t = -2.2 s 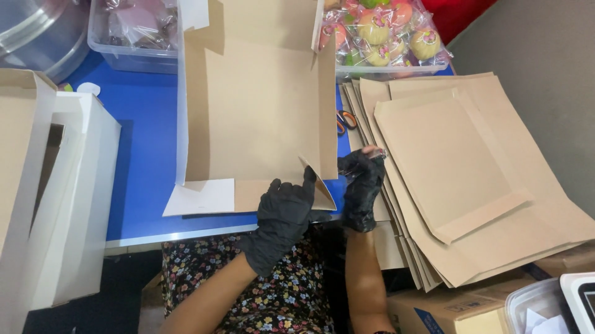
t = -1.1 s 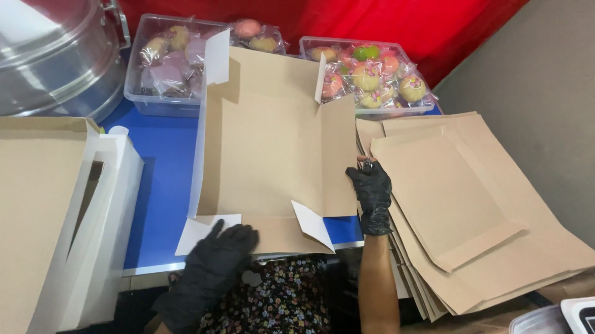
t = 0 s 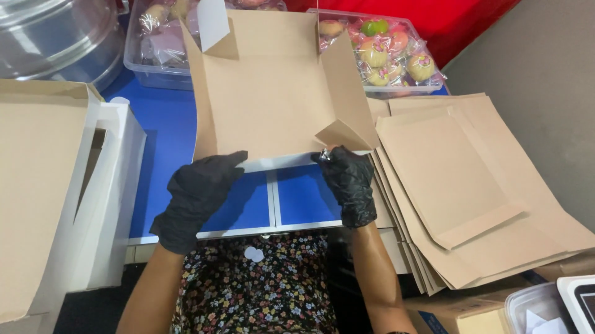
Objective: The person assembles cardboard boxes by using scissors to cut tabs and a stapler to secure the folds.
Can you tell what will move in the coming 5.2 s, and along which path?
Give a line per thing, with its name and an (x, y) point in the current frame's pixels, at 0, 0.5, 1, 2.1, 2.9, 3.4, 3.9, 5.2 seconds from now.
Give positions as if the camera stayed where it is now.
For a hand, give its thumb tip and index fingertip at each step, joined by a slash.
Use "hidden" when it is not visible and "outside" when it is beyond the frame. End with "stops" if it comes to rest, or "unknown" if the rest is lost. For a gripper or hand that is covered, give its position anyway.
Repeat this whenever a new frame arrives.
unfolded brown and white cardboard box: (271, 100) (270, 101) (278, 101) (279, 99) (280, 94) (288, 83) (282, 79) (275, 75)
small metal stapler: (324, 155) (321, 171) (309, 181) (290, 164) (271, 168) (279, 173) (287, 178) (283, 202)
orange and black scissors: (347, 140) (347, 140) (347, 140) (347, 140) hidden hidden hidden (331, 168)
left hand: (238, 171)/(239, 153) (252, 189)/(253, 183) (259, 204)/(257, 188) (258, 202)/(259, 170) (261, 188)/(257, 171) (244, 133)/(238, 135) (243, 128)/(241, 131) (237, 113)/(235, 116)
right hand: (319, 157)/(327, 165) (316, 169)/(324, 178) (295, 190)/(303, 187) (285, 170)/(291, 164) (265, 184)/(277, 171) (288, 182)/(291, 169) (273, 186)/(285, 174) (322, 149)/(324, 138)

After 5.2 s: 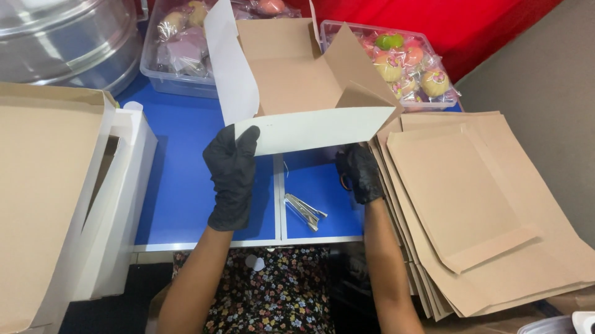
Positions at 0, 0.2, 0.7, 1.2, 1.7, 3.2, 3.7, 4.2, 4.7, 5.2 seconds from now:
unfolded brown and white cardboard box: (297, 88) (297, 86) (293, 82) (296, 94) (295, 103) (264, 94) (270, 104) (272, 110) (271, 119) (279, 110)
orange and black scissors: (345, 180) (337, 187) (327, 193) (306, 196) (278, 192) (318, 203) (311, 208) (303, 222) (298, 221) (273, 201)
left hand: (258, 124)/(255, 127) (253, 120)/(250, 121) (247, 110)/(245, 113) (256, 127)/(253, 132) (267, 157)/(265, 153) (174, 103)/(156, 83) (200, 152)/(179, 123) (251, 226)/(248, 185) (244, 189)/(244, 182) (261, 155)/(259, 151)
right hand: (335, 160)/(338, 148) (329, 167)/(330, 158) (315, 175)/(319, 168) (305, 174)/(306, 170) (280, 162)/(287, 157) (334, 182)/(335, 177) (318, 184)/(322, 178) (301, 198)/(304, 191) (297, 196)/(301, 190) (275, 167)/(279, 161)

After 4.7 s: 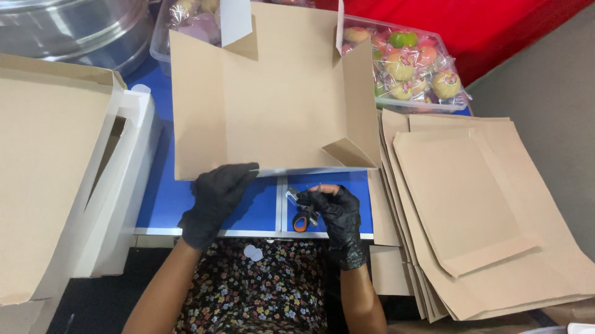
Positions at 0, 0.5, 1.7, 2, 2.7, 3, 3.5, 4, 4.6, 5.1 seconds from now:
unfolded brown and white cardboard box: (282, 109) (291, 100) (291, 103) (287, 103) (290, 104) (289, 103) (289, 104) (291, 105) (286, 102) (282, 95)
orange and black scissors: (304, 214) (280, 192) (288, 184) (286, 186) (291, 190) (293, 189) (294, 195) (295, 198) (302, 208) (342, 191)
left hand: (249, 179)/(251, 172) (270, 145)/(269, 141) (280, 141)/(277, 140) (286, 143)/(283, 142) (287, 145)/(282, 143) (284, 145)/(279, 143) (283, 147)/(279, 143) (286, 148)/(282, 144) (282, 146)/(279, 144) (269, 130)/(268, 130)
right hand: (304, 189)/(308, 184) (284, 158)/(288, 152) (296, 163)/(306, 162) (300, 162)/(311, 159) (298, 166)/(317, 144) (295, 167)/(309, 157) (298, 165)/(315, 155) (300, 164)/(310, 154) (289, 179)/(292, 169) (336, 157)/(340, 155)

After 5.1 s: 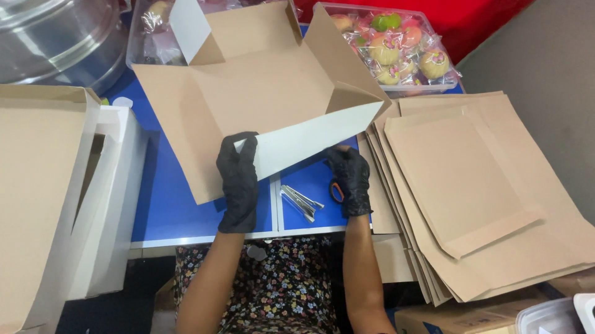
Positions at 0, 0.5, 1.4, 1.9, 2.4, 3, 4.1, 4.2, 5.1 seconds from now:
unfolded brown and white cardboard box: (262, 97) (264, 93) (269, 97) (268, 97) (268, 98) (270, 98) (272, 107) stops
orange and black scissors: (337, 186) (346, 181) (348, 167) (349, 172) (338, 169) (324, 206) (285, 198) (286, 197) (288, 203)
left hand: (252, 134)/(252, 134) (255, 132)/(254, 132) (259, 132)/(259, 132) (259, 139)/(259, 136) (262, 139)/(261, 137) (262, 135)/(259, 132) (269, 147)/(267, 144) stops
right hand: (327, 152)/(331, 150) (339, 146)/(351, 145) (342, 173)/(354, 167) (345, 178)/(357, 175) (330, 169)/(341, 167) (317, 188)/(314, 181) (282, 168)/(290, 157) (279, 169)/(289, 157) (278, 169)/(284, 162)

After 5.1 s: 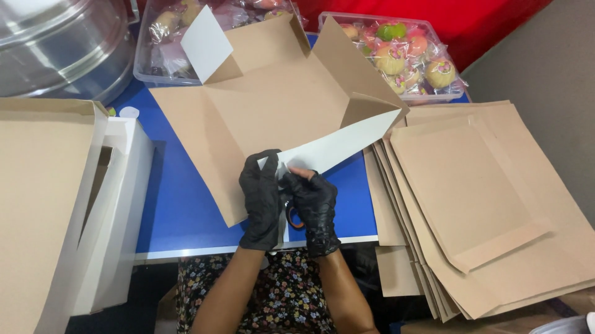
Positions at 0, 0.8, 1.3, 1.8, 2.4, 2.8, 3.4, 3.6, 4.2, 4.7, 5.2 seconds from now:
orange and black scissors: (293, 206) (295, 202) (293, 202) (295, 206) (299, 196) (295, 200) (295, 202) (295, 202) (302, 204) (303, 199) (297, 198)
left hand: (271, 152)/(270, 150) (285, 155)/(275, 149) (278, 149)/(276, 148) (279, 150)/(279, 149) (280, 150)/(278, 149) (280, 152)/(276, 151) (279, 153)/(270, 151) (278, 152)/(269, 151) (277, 147)/(274, 145) (277, 147)/(273, 147) (282, 149)/(279, 151)
right hand: (283, 173)/(289, 166) (287, 169)/(300, 158) (290, 169)/(298, 163) (288, 172)/(295, 164) (282, 174)/(292, 166) (292, 166)/(299, 161) (293, 172)/(300, 170) (293, 172)/(300, 169) (292, 174)/(297, 167) (293, 169)/(295, 162) (288, 167)/(297, 159)

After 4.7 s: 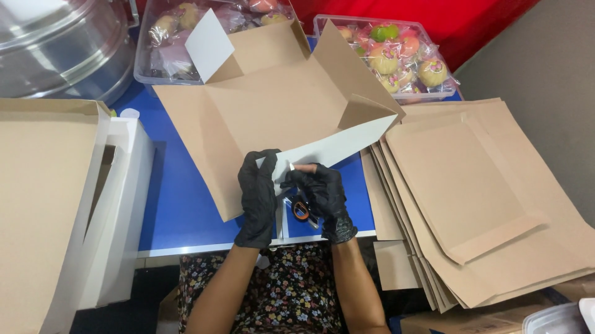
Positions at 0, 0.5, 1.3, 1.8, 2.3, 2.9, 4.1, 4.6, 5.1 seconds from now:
unfolded brown and white cardboard box: (277, 109) (279, 110) (283, 110) (286, 110) (286, 112) (295, 113) (291, 113) (283, 120) (284, 117)
orange and black scissors: (298, 200) (293, 199) (290, 213) (297, 203) (296, 203) (300, 205) (296, 209) (333, 207) (365, 204)
left hand: (272, 149)/(269, 149) (277, 151)/(274, 153) (286, 153)/(283, 151) (276, 153)/(273, 152) (277, 151)/(275, 152) (278, 148)/(275, 147) (272, 153)/(273, 157) (271, 180)/(275, 179) (267, 222)/(265, 193)
right hand: (288, 171)/(290, 164) (283, 168)/(292, 161) (278, 184)/(282, 178) (288, 174)/(294, 167) (291, 173)/(296, 169) (291, 178)/(298, 171) (294, 190)/(297, 179) (346, 181)/(350, 179) (292, 216)/(295, 193)

